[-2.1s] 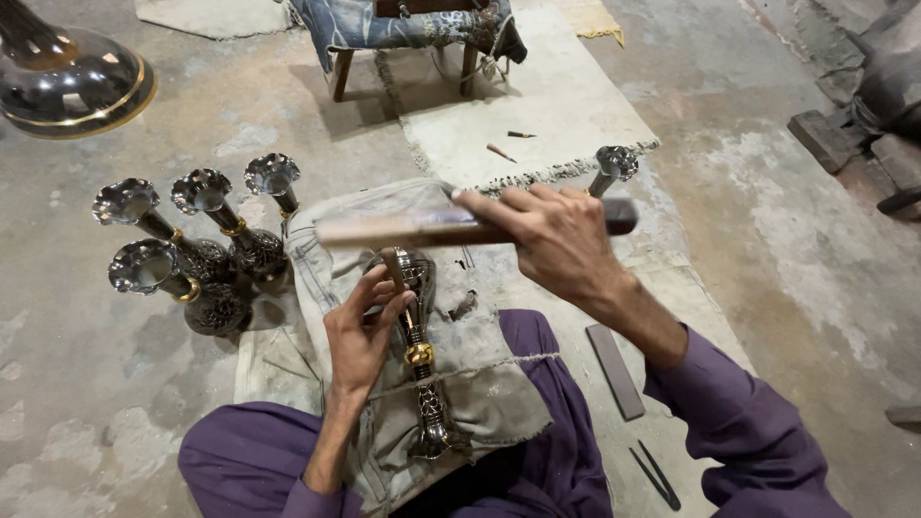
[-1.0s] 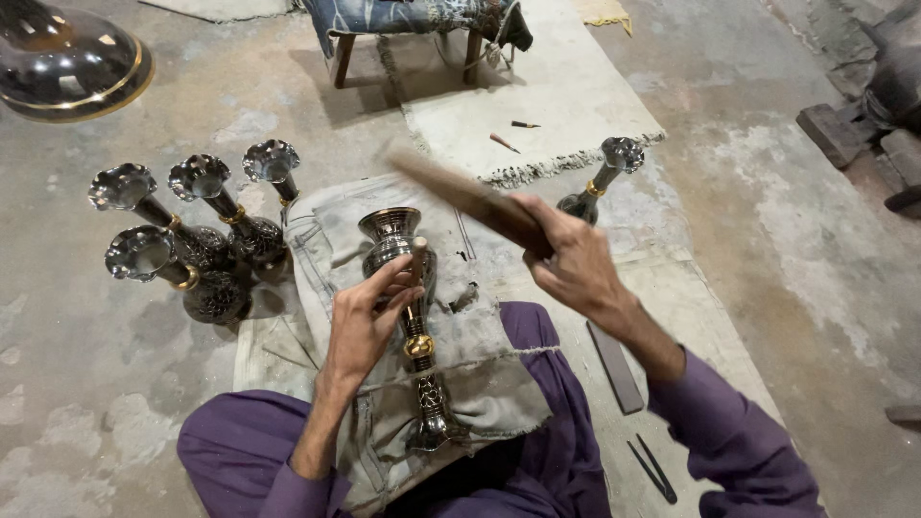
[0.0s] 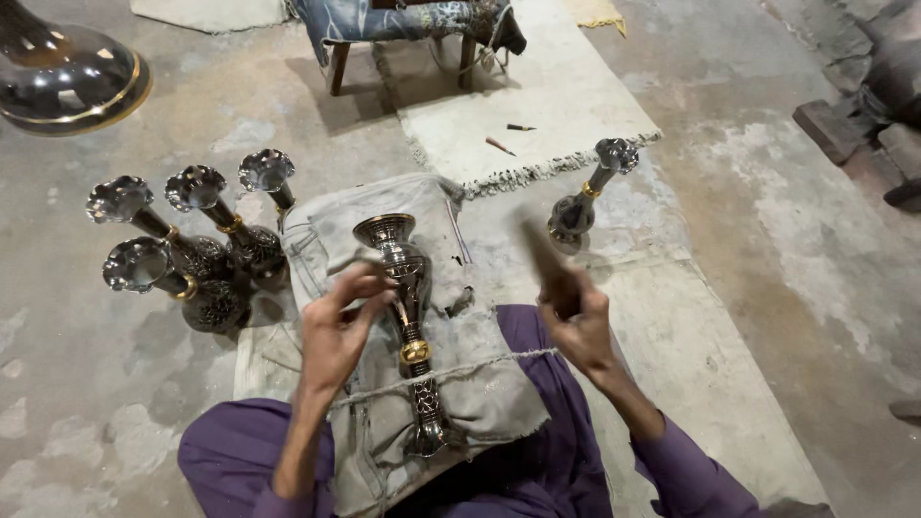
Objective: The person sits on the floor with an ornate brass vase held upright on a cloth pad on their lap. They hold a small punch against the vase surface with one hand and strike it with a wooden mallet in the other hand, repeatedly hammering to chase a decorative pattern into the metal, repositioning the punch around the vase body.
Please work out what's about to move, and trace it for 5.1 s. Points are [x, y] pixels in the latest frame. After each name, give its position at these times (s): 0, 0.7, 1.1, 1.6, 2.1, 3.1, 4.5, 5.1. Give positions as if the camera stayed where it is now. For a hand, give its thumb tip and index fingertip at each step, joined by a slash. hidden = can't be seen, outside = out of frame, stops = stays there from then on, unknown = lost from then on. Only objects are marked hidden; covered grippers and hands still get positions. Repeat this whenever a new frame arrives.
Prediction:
long wooden mallet stick: [553, 273] [458, 255] [475, 232] [438, 230] [466, 238] [483, 242] [514, 257] [543, 305]
small chasing punch: [378, 278] [381, 274] [383, 279] [379, 281] [375, 289] [388, 287] [432, 268] [468, 284]
left hand: [392, 298]/[387, 266] [399, 299]/[373, 262] [398, 300]/[376, 269] [397, 303]/[374, 273] [399, 308]/[371, 280] [399, 303]/[377, 272] [420, 299]/[425, 260] [425, 308]/[456, 272]
right hand: [544, 297]/[548, 273] [500, 284]/[485, 238] [496, 223]/[455, 194] [474, 226]/[429, 198] [484, 227]/[441, 199] [506, 232]/[476, 203] [540, 277]/[526, 241] [545, 330]/[547, 285]

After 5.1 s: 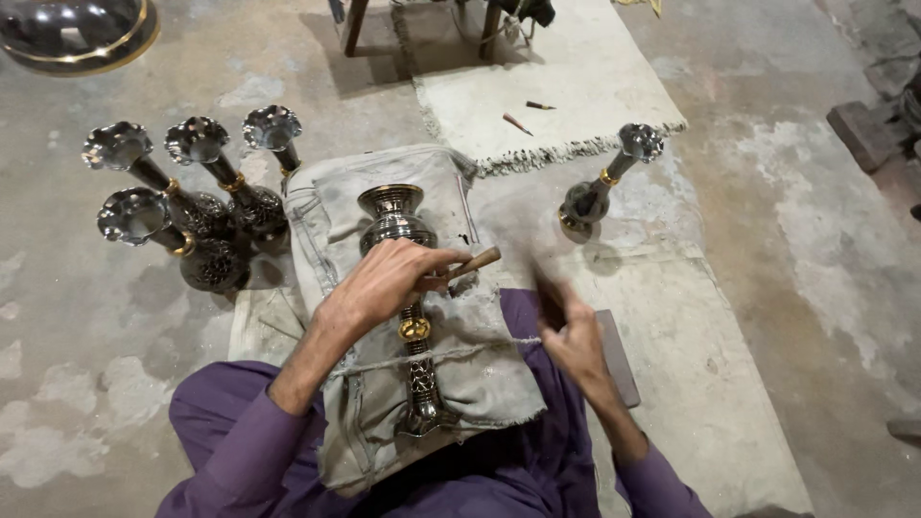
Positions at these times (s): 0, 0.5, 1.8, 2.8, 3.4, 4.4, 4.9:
long wooden mallet stick: [547, 292] [521, 259] [482, 181] [507, 193] [505, 191] [532, 304] [451, 416]
small chasing punch: [472, 265] [441, 248] [409, 243] [408, 247] [423, 247] [465, 283] [377, 326]
left hand: [427, 285]/[461, 251] [429, 280]/[434, 236] [425, 271]/[404, 240] [421, 275]/[404, 239] [418, 276]/[417, 238] [431, 299]/[458, 270] [400, 339]/[376, 314]
right hand: [546, 317]/[552, 271] [553, 298]/[545, 247] [521, 186]/[461, 153] [539, 203]/[505, 165] [547, 231]/[526, 191] [547, 323]/[551, 297] [498, 431]/[478, 392]

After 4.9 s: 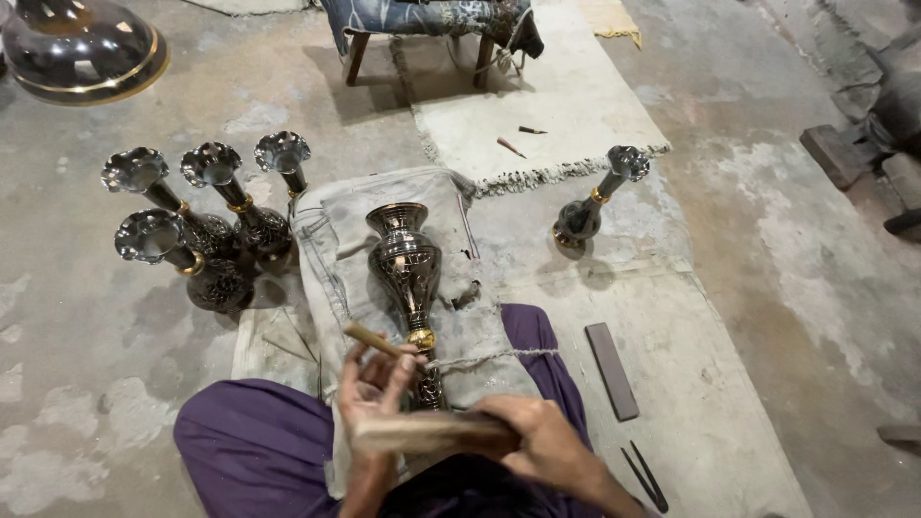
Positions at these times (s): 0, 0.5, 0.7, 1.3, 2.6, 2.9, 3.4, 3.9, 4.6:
long wooden mallet stick: [453, 432] [422, 448] [497, 387] [506, 233] [412, 203] [451, 196] [488, 204] [419, 222] [448, 215]
small chasing punch: [380, 342] [370, 342] [346, 322] [391, 274] [386, 287] [386, 287] [383, 290] [391, 291] [390, 279]
left hand: [403, 354]/[378, 331] [396, 352]/[368, 332] [376, 333]/[343, 308] [413, 296]/[386, 265] [413, 301]/[376, 275] [412, 299]/[378, 277] [411, 299]/[376, 279] [416, 301]/[382, 281] [414, 297]/[385, 269]
right hand: [501, 445]/[480, 406] [475, 442]/[450, 414] [500, 412]/[497, 388] [526, 308]/[535, 256] [454, 191]/[405, 172] [493, 193]/[434, 169] [504, 194]/[460, 179] [461, 212]/[413, 185] [496, 216]/[454, 182]

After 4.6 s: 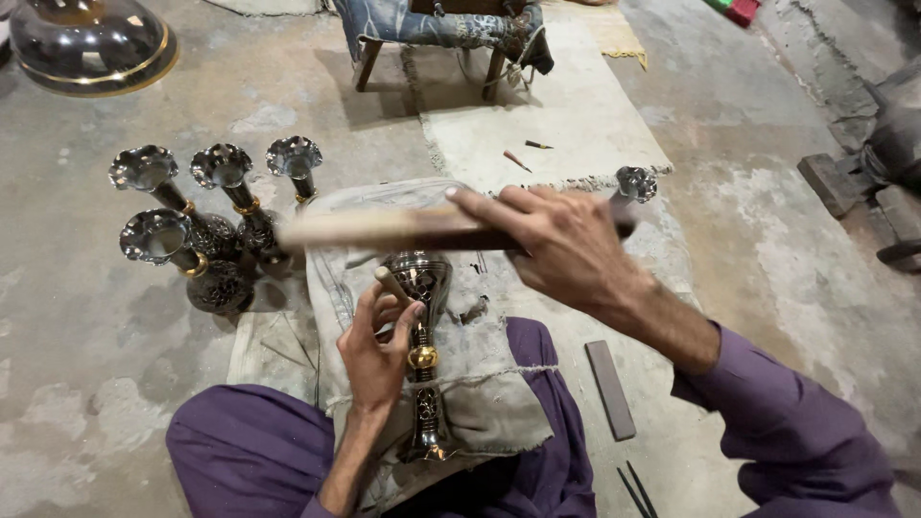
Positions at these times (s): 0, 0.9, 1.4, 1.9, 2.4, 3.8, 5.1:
long wooden mallet stick: [458, 227] [527, 277] [549, 314] [509, 272] [482, 234] [502, 252] [572, 324]
small chasing punch: [394, 288] [455, 287] [416, 284] [393, 280] [393, 283] [392, 286] [443, 307]
left hand: [417, 307]/[389, 278] [438, 317]/[451, 276] [419, 313]/[431, 280] [411, 304]/[391, 270] [413, 305]/[392, 274] [402, 305]/[385, 274] [416, 323]/[443, 293]
right hand: [505, 231]/[465, 196] [559, 313]/[553, 271] [556, 358]/[559, 314] [506, 344]/[514, 301] [526, 238]/[483, 206] [529, 249]/[495, 215] [538, 346]/[552, 319]

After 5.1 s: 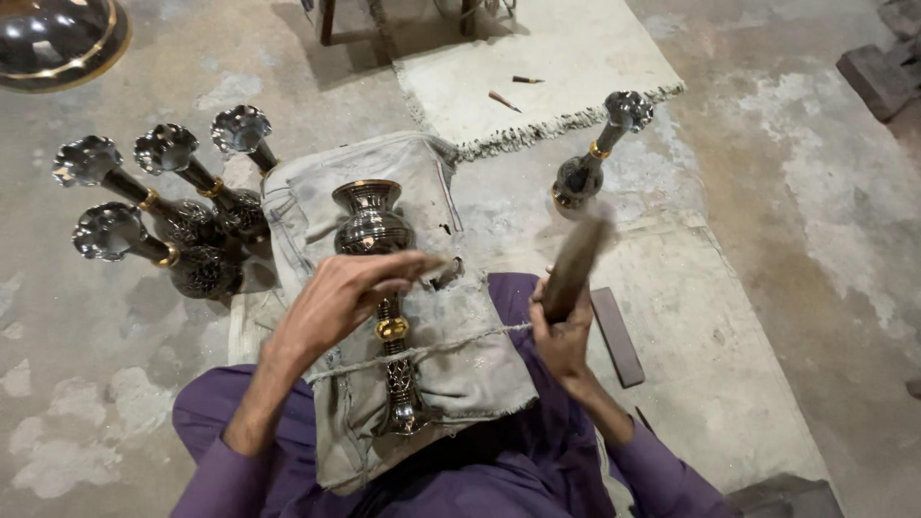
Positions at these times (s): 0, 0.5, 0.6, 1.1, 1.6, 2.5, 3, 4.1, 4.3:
long wooden mallet stick: [571, 273] [544, 237] [541, 237] [513, 252] [512, 222] [438, 209] [495, 213] [441, 168] [476, 211]
small chasing punch: [429, 270] [399, 248] [412, 255] [428, 252] [407, 244] [358, 267] [367, 250] [371, 253] [379, 254]
left hand: [403, 289]/[426, 256] [397, 278]/[398, 236] [402, 279]/[408, 238] [413, 281]/[423, 237] [400, 273]/[402, 236] [381, 285]/[354, 261] [385, 274]/[358, 240] [383, 278]/[363, 242] [385, 278]/[372, 244]
right hand: [538, 299]/[549, 270] [529, 297]/[555, 240] [522, 299]/[545, 246] [551, 288]/[545, 238] [543, 247]/[523, 200] [478, 205]/[429, 168] [524, 210]/[483, 185] [508, 209]/[480, 168] [514, 206]/[488, 183]

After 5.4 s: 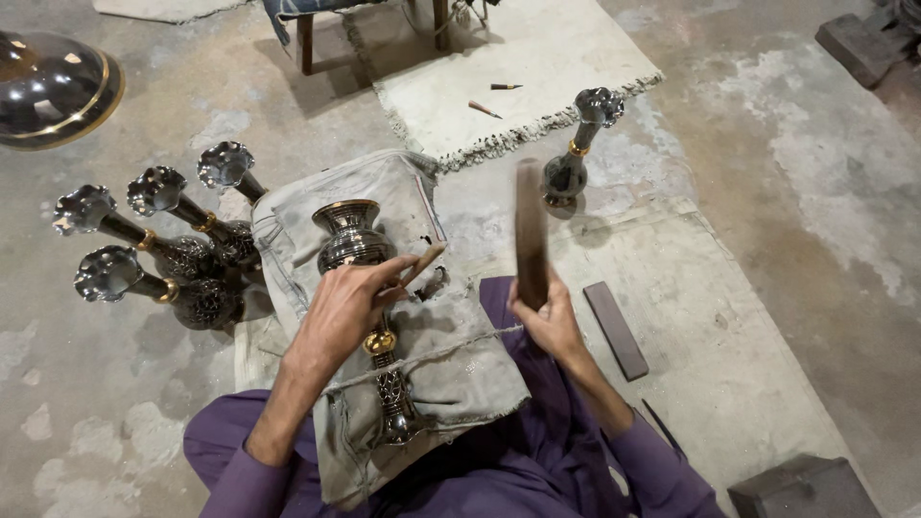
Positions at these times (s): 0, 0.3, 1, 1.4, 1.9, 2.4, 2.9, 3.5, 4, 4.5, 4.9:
long wooden mallet stick: [531, 245] [527, 290] [407, 435] [446, 398] [581, 259] [508, 271] [517, 271] [547, 243] [524, 240] [497, 218] [409, 201]
small chasing punch: [422, 263] [357, 260] [347, 333] [348, 309] [422, 261] [450, 274] [446, 272] [435, 258] [430, 254] [377, 260] [380, 258]
left hand: [402, 293]/[411, 257] [367, 294]/[350, 258] [378, 344]/[350, 325] [368, 325]/[344, 300] [413, 286]/[422, 249] [424, 296]/[446, 259] [425, 293]/[444, 262] [420, 286]/[426, 248] [417, 278]/[420, 243] [401, 276]/[370, 248] [401, 275]/[374, 248]
right hand: [519, 301]/[517, 267] [519, 344]/[519, 318] [446, 422]/[430, 404] [477, 410]/[468, 385] [520, 331]/[531, 318] [544, 319]/[547, 282] [555, 308]/[559, 278] [571, 285]/[576, 257] [588, 278]/[575, 234] [545, 237]/[503, 191] [495, 202]/[438, 172]

